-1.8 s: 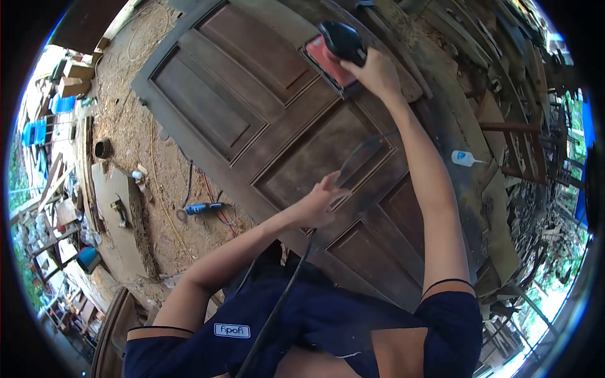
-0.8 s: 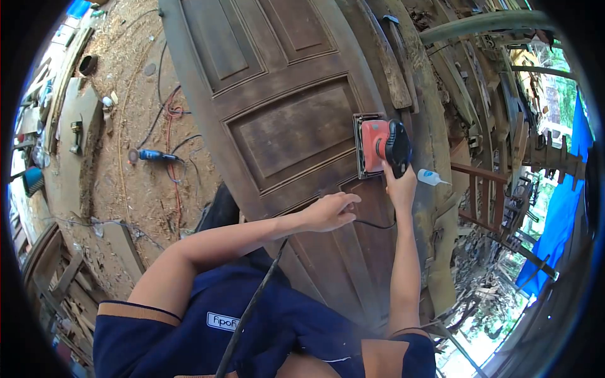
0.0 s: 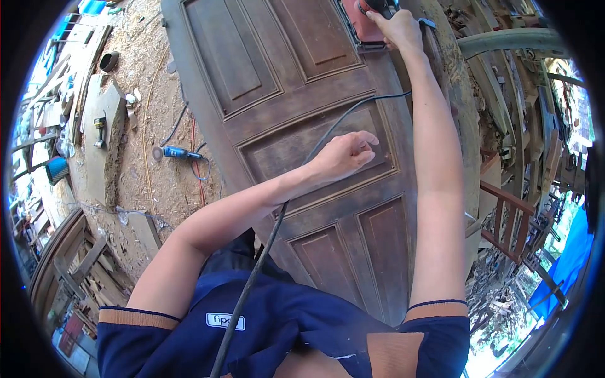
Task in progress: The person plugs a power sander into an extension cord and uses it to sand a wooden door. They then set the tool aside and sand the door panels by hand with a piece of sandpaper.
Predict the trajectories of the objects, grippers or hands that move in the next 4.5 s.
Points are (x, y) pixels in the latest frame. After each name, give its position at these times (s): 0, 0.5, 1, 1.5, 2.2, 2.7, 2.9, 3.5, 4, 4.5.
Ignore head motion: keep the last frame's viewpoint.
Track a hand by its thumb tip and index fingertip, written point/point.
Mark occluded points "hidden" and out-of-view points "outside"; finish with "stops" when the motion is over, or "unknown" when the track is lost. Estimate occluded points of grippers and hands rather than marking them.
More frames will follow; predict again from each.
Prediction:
red and black power sander: (367, 16) (380, 82) (364, 81) (263, 130) (388, 68) (239, 124) (251, 121) (389, 69) (278, 173) (375, 146)
left hand: (371, 156)/(375, 143) (266, 224)/(279, 202) (211, 181)/(227, 151) (233, 163)/(245, 134) (387, 82)/(370, 80) (214, 154)/(217, 152) (225, 144)/(228, 141) (390, 88)/(374, 93) (265, 204)/(268, 198) (368, 179)/(362, 164)
right hand: (366, 13)/(386, 32) (374, 79)/(380, 97) (356, 69)/(348, 89) (229, 132)/(242, 134) (369, 62)/(373, 73) (208, 139)/(222, 144) (221, 123)/(232, 129) (364, 79)/(363, 91) (257, 187)/(257, 185) (360, 160)/(356, 153)

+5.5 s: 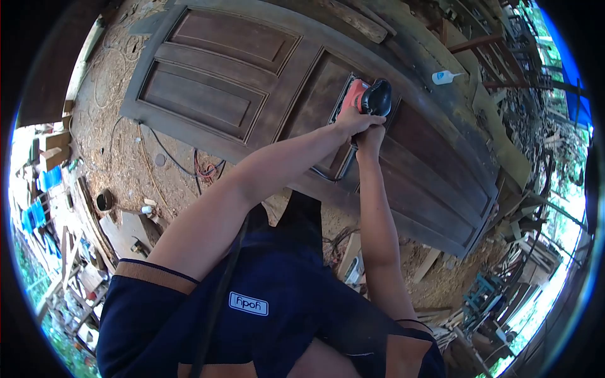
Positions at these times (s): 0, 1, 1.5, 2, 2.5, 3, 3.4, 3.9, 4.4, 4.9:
red and black power sander: (367, 100) (388, 170) (362, 186) (293, 164) (331, 188) (386, 211) (362, 156) stops
left hand: (380, 122)/(368, 115) (362, 177)/(367, 174) (324, 208)/(327, 204) (330, 213)/(339, 213) (364, 225)/(368, 211) (410, 230)/(410, 231) (354, 168)/(355, 171) (221, 94)/(204, 62) (225, 95)/(208, 63) unknown
right hand: (365, 112)/(358, 109) (401, 201)/(405, 202) (378, 212)/(381, 209) (303, 187)/(314, 179) (350, 215)/(357, 194) (400, 230)/(406, 217) (374, 178)/(385, 164) outside outside unknown

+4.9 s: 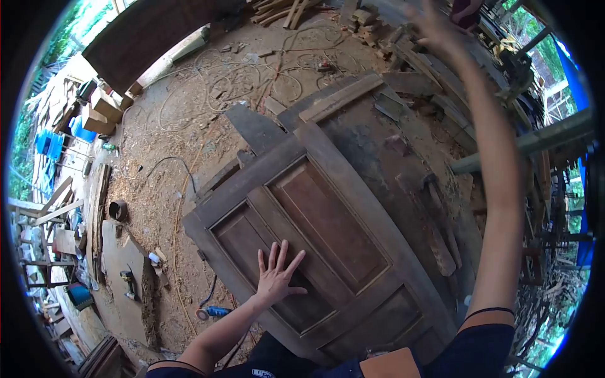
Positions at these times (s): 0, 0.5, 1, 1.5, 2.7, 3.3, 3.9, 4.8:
red and black power sander: (378, 363) (378, 363) (378, 363) (376, 360) (335, 355) (344, 362) outside (357, 371)
right hand: (397, 12)/outside (331, 318)/(322, 299) outside outside outside outside outside outside

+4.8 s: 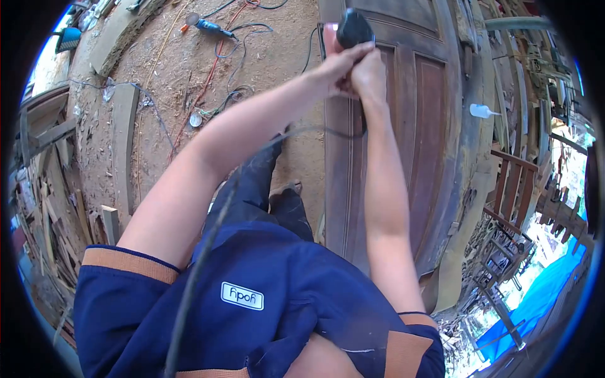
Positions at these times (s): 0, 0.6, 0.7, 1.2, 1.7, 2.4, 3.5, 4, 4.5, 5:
red and black power sander: (349, 36) (346, 207) (348, 195) (352, 42) (358, 43) outside (372, 108) (365, 127) (350, 29) outside
left hand: (370, 47)/(370, 62) (353, 239)/(347, 239) (317, 201)/(316, 195) (286, 53)/(296, 57) outside (194, 154)/(194, 150) unknown
right hand: (359, 55)/(363, 60) (340, 224)/(357, 218) (343, 214)/(361, 209) (355, 60)/(372, 62) (361, 67)/(379, 65) outside (357, 110)/(380, 113) (344, 148)/(368, 149) (355, 63)/(360, 65) (352, 1)/(356, 10)

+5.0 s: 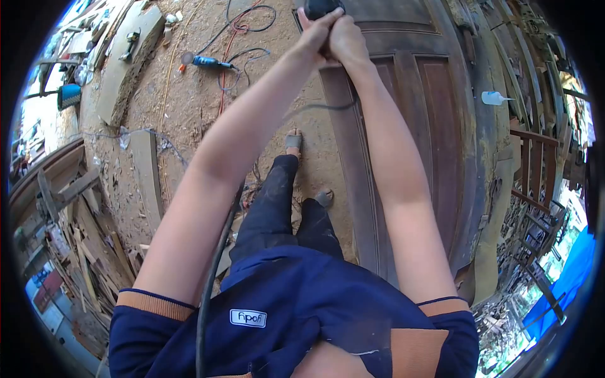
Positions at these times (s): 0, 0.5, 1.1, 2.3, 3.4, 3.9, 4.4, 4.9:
red and black power sander: (320, 11) (368, 202) (318, 11) (354, 81) (448, 37) (418, 32) (364, 38) (464, 31)
left hand: (341, 12)/(352, 27) (387, 229)/(383, 221) (342, 14)/(350, 28) (371, 98)/(373, 112) (451, 47)/(437, 56) (433, 39)/(423, 55) (343, 46)/(344, 56) (460, 35)/(445, 42)
right hand: (336, 22)/(342, 29) (363, 228)/(380, 220) (321, 23)/(343, 30) (345, 101)/(368, 110) (435, 33)/(449, 57) (411, 37)/(429, 58) (337, 41)/(378, 65) (453, 24)/(475, 54)

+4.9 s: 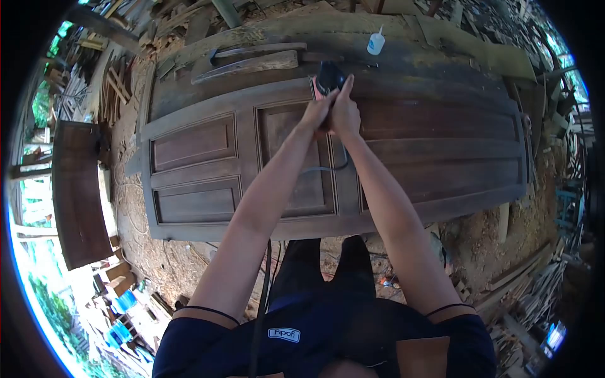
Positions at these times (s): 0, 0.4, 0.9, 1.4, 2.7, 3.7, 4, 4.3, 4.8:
red and black power sander: (327, 83) (350, 143) (350, 136) (343, 114) (341, 94) (401, 200) (406, 202) stops
left hand: (336, 92)/(340, 107) (358, 163)/(364, 172) (332, 194)/(335, 194) (319, 209)/(318, 201) (318, 206)/(325, 209) (425, 249)/(420, 253) (418, 248)/(417, 251) (414, 250)/(416, 251) (406, 238)/(407, 239)
right hand: (324, 98)/(354, 78) (347, 167)/(380, 147) (348, 154)/(376, 129) (338, 91)/(366, 71) (348, 112)/(365, 84) (412, 219)/(423, 187) (458, 243)/(454, 236) (418, 286)/(412, 282) (416, 281)/(411, 275)

